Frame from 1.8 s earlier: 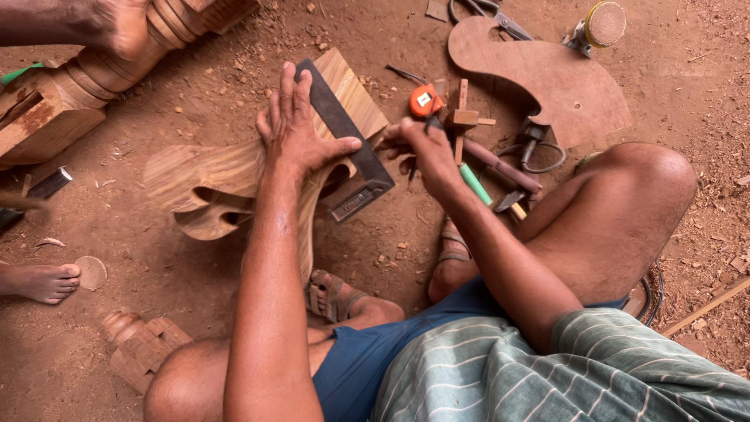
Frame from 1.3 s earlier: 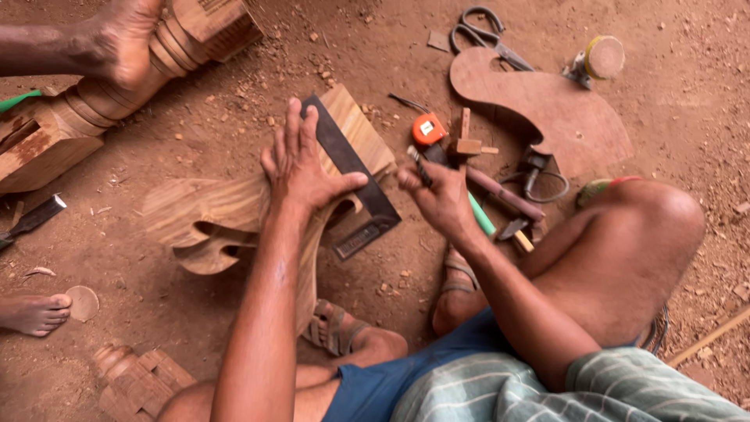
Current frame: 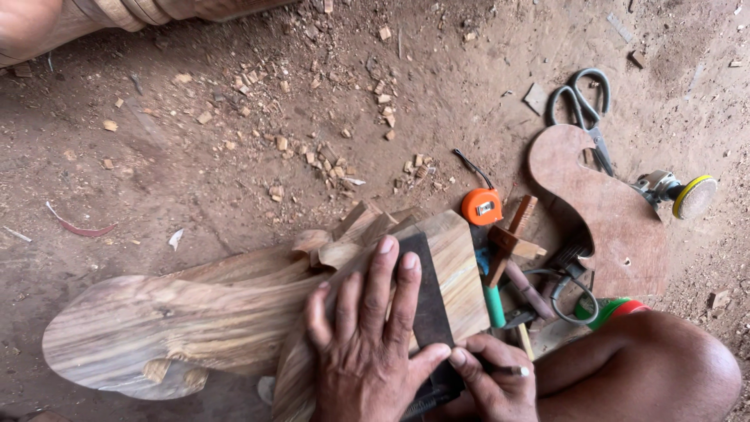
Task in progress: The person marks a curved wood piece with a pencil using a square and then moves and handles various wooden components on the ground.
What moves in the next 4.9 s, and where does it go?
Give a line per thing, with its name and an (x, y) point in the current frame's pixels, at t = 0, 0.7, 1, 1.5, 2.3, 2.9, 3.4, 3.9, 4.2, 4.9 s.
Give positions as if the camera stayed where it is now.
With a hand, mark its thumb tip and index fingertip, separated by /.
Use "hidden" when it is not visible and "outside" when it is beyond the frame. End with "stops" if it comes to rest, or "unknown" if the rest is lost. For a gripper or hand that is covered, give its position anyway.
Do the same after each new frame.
metal try square: (431, 322) (456, 325) (454, 312) (457, 307) (456, 307) (458, 297) (456, 305) (458, 300) stops
black pencil: (504, 370) (521, 329) (523, 317) (520, 307) (523, 308) (577, 410) (542, 391) (559, 310) (556, 384) (517, 351)
curved carved wood piece: (334, 334) (374, 365) (369, 348) (378, 347) (376, 346) (377, 338) (382, 351) (376, 348) (378, 342) (380, 339)
left hand: (448, 356)/(408, 258) (454, 338)/(446, 247) (452, 328)/(443, 223) (454, 329)/(447, 217) (450, 327)/(444, 218) (452, 322)/(448, 205) (457, 331)/(453, 214) (459, 331)/(456, 209) (460, 329)/(450, 205) (459, 328)/(451, 205)
right hand: (454, 356)/(455, 354) (474, 349)/(467, 345) (474, 346)/(465, 330) (472, 331)/(466, 317) (474, 334)/(467, 324) (547, 404)/(558, 385) (517, 379)/(535, 364) (522, 314)/(526, 276) (520, 386)/(520, 353) (511, 368)/(501, 339)

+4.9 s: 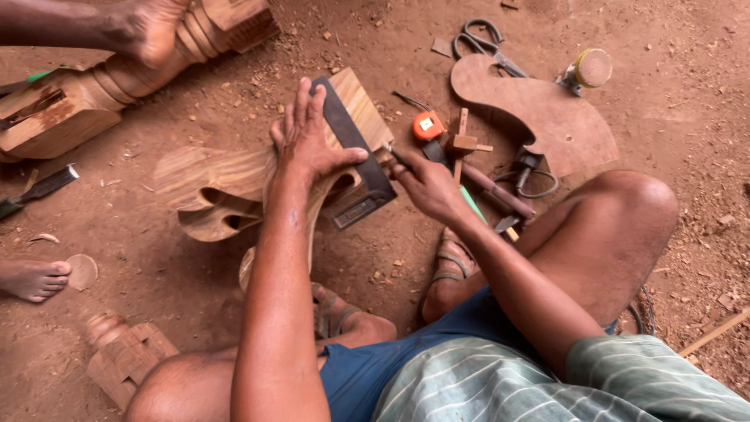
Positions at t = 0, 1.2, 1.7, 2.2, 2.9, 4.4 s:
metal try square: (355, 143) (368, 125) stops
black pencil: (401, 162) (407, 133) stops
left hand: (364, 163)/(316, 83) (368, 143)/(328, 75) (369, 143)/(328, 74) (370, 141)/(328, 73) (369, 140)/(327, 71) (373, 150)/(325, 69)
right hand: (396, 169)/(394, 163) (392, 154)/(383, 150) stops

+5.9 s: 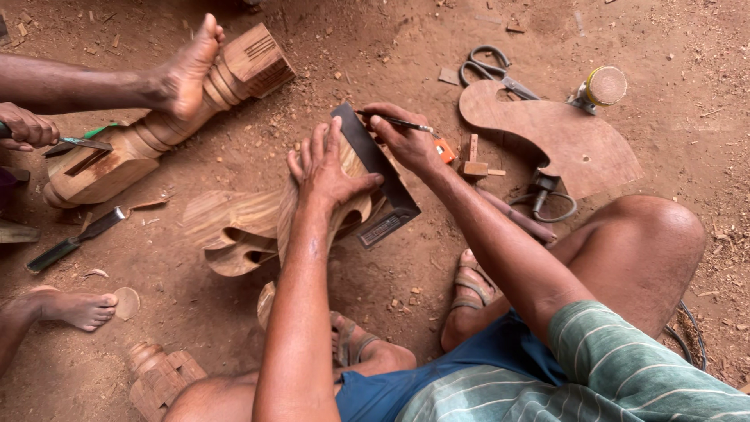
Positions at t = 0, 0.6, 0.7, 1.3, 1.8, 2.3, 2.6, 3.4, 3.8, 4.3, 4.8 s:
metal try square: (377, 164) (380, 169) (378, 168) (378, 169) (377, 170) (391, 162) (397, 167) (476, 131) (480, 137) (465, 143) (420, 169)
black pencil: (398, 122) (425, 151) (433, 160) (433, 182) (399, 135) (451, 163) (466, 159) (508, 148) (512, 153) (510, 151) (468, 178)
curved carved wood piece: (330, 209) (331, 212) (332, 212) (331, 212) (329, 216) (319, 215) (317, 219) (317, 201) (324, 192) (309, 193) (317, 200)
left hand: (381, 187)/(333, 116) (383, 190)/(331, 118) (383, 193)/(333, 119) (383, 192)/(332, 118) (382, 194)/(331, 121) (395, 181)/(346, 111) (398, 180)/(351, 113) (338, 238)/(262, 190) (300, 198)/(288, 198) (273, 225)/(279, 199) (287, 233)/(317, 182)
right hand: (375, 120)/(368, 108) (401, 159)/(394, 150) (406, 169)/(401, 163) (408, 179)/(400, 163) (374, 133)/(367, 117) (421, 168)/(415, 155) (439, 203)/(436, 196) (484, 158)/(477, 152) (483, 163)/(477, 157) (483, 170)/(475, 167) (456, 192)/(448, 192)

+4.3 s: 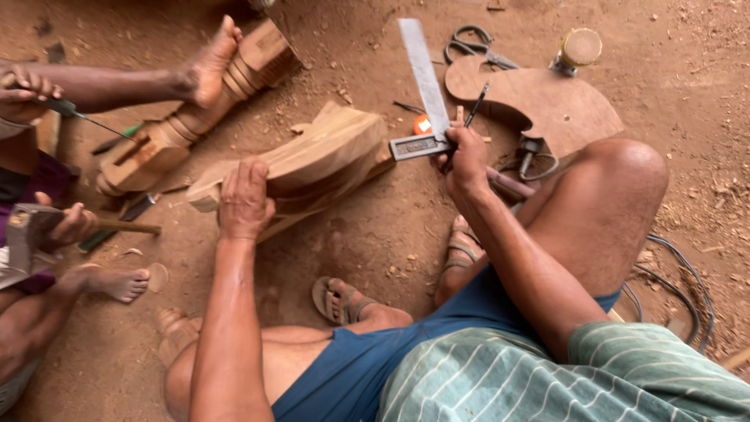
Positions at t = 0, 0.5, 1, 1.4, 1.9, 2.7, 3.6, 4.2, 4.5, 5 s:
metal try square: (432, 103) (393, 132) (361, 165) (363, 167) (365, 167) (366, 165) (379, 179) (379, 180) (379, 181) (365, 173)
black pencil: (475, 108) (438, 138) (397, 166) (398, 166) (400, 165) (405, 163) (452, 187) (449, 185) (450, 188) (420, 175)
curved carved wood piece: (293, 158) (302, 167) (291, 171) (291, 173) (293, 172) (292, 175) (275, 179) (277, 183) stops
left hand: (263, 188)/(265, 162) (278, 198)/(300, 148) (340, 142)/(319, 108) (346, 143)/(313, 113) (350, 144)/(317, 115) (345, 147)/(319, 116) (336, 153)/(314, 133) (340, 156)/(317, 135) (339, 156)/(317, 135) (356, 167)/(315, 133)
right hand: (451, 128)/(444, 126) (427, 152)/(421, 152) (389, 182)/(384, 184) (392, 184)/(385, 186) (394, 184)/(387, 186) (392, 180)/(395, 187) (437, 209)/(439, 208) (434, 207)/(435, 208) (435, 209)/(437, 209) (406, 196)/(409, 203)

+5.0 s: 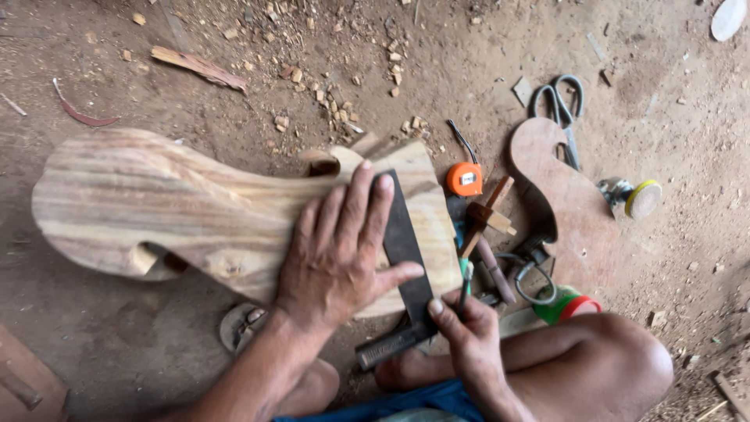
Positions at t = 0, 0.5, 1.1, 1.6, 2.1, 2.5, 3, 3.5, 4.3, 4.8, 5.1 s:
metal try square: (407, 258) (425, 259) (423, 255) (425, 250) (420, 249) (421, 242) (422, 242) (425, 244) (424, 248) (429, 251) (571, 232)
black pencil: (465, 287) (483, 266) (487, 311) (520, 354) (494, 271) (517, 332) (526, 298) (522, 357) (535, 336) (474, 292) (573, 267)
curved carved wood piece: (252, 229) (369, 363) (393, 407) (384, 384) (344, 369) (344, 352) (362, 365) (370, 375) (377, 389) (402, 416) outside
left hand: (416, 278)/(383, 178) (432, 252)/(409, 155) (430, 240)/(409, 141) (429, 237)/(410, 159) (426, 232)/(413, 152) (433, 236)/(409, 143) (429, 235)/(410, 146) (432, 233)/(410, 148) (433, 242)/(415, 157) (429, 237)/(412, 151) (389, 288)/(428, 215)
right hand: (433, 304)/(429, 310) (459, 285)/(445, 285) (520, 293)/(484, 277) (495, 347)/(503, 329) (468, 260)/(485, 241) (486, 327)/(495, 305) (490, 303)/(487, 280) (496, 351)/(504, 330) (498, 343)/(494, 317) (454, 304)/(435, 285) (545, 268)/(535, 257)

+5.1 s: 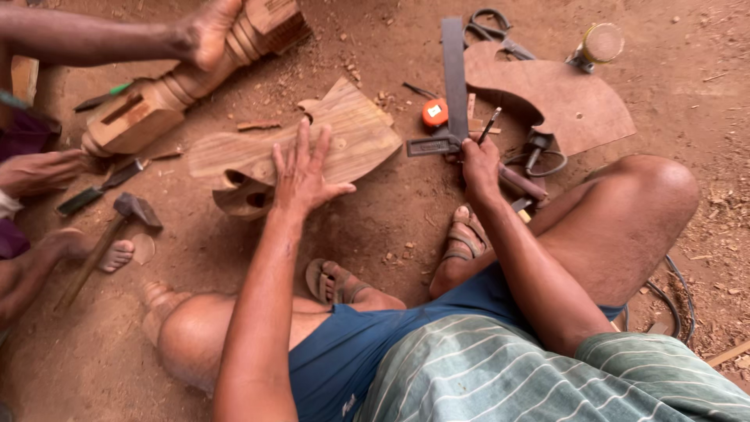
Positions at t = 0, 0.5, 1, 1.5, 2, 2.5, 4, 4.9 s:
metal try square: (456, 105) (428, 159) (443, 160) (448, 154) (449, 149) (439, 159) (390, 116) (382, 117)
black pencil: (486, 128) (439, 165) (449, 149) (457, 149) (458, 144) (439, 148) (434, 120) (416, 117)
curved carved wood piece: (299, 150) (285, 117) (96, 267) (212, 335) (199, 343) (173, 324) stops
left hand: (353, 193)/(320, 120) (271, 136)/(284, 101) (105, 228)/(57, 215) (183, 333)/(187, 325) (197, 327)/(173, 313) (140, 246)/(131, 233) (341, 87)/(337, 78) (338, 83)/(335, 77)
right hand: (466, 140)/(458, 139) (444, 179)/(445, 178) (449, 175)/(457, 172) (459, 173)/(466, 165) (463, 175)/(472, 164) (441, 169)/(450, 164) (426, 136)/(420, 135) (404, 132)/(402, 134)

